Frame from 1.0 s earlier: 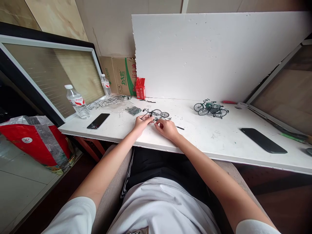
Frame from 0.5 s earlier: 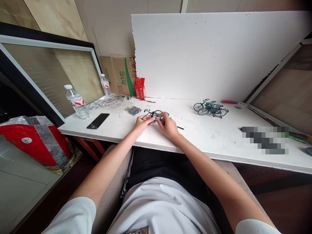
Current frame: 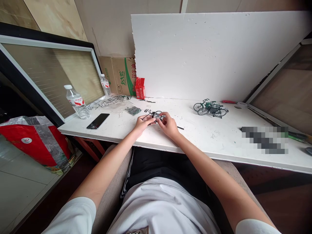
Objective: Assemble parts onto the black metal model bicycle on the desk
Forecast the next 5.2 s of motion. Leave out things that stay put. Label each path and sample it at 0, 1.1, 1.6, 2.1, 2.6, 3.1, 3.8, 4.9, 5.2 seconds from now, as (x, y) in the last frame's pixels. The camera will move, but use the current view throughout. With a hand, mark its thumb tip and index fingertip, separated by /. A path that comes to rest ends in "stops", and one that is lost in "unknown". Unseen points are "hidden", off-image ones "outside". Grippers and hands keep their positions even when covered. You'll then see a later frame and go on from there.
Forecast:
right hand: (157, 119)/(159, 116) (158, 120)/(159, 117) (158, 119)/(160, 117) (162, 123)/(161, 124) (161, 124)/(161, 124) (167, 116)/(164, 115) (167, 126)/(161, 115) (166, 126)/(160, 117) (162, 126)/(157, 118)

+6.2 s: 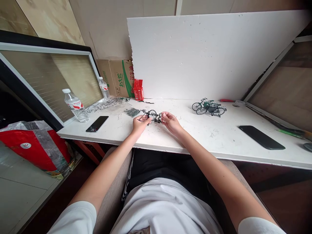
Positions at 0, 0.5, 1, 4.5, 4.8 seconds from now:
right hand: (162, 114)/(162, 115) (161, 115)/(161, 116) (168, 114)/(170, 116) unknown

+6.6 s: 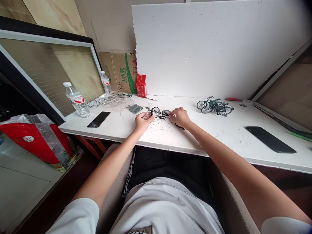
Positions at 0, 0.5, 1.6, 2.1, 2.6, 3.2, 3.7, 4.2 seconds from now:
black metal model bicycle: (151, 112) (151, 113) (152, 113) (153, 113) (154, 114) (164, 119) stops
left hand: (156, 115)/(151, 115) (156, 115)/(152, 115) (158, 116)/(153, 116) (158, 116)/(154, 116) (160, 118)/(156, 117) (168, 124)/(165, 122) stops
right hand: (171, 115)/(170, 115) (169, 117)/(165, 119) (165, 116)/(165, 118) (166, 116)/(165, 116) (171, 113)/(171, 116) (174, 123)/(173, 125) (174, 123)/(173, 125) (172, 125)/(171, 127)

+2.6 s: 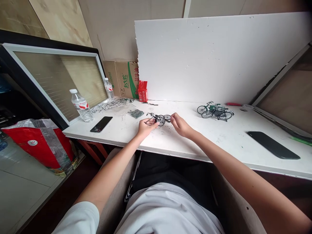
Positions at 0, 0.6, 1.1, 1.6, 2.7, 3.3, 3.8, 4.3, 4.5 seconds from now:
black metal model bicycle: (155, 120) (165, 124) stops
left hand: (161, 123)/(156, 122) (169, 129)/(166, 127) (169, 133)/(166, 128) stops
right hand: (171, 118)/(171, 122) (174, 128)/(173, 130) (175, 128)/(174, 130) (173, 130)/(172, 132) (172, 132)/(170, 133) (173, 131)/(172, 132) (176, 128)/(175, 131) stops

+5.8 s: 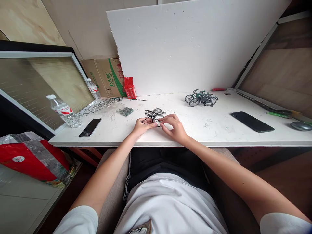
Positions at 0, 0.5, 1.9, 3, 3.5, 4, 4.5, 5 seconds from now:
right hand: (161, 125)/(160, 125) (164, 120)/(164, 121) (164, 119)/(164, 121) (163, 120)/(164, 121) (166, 118)/(165, 119) (162, 122)/(163, 122) stops

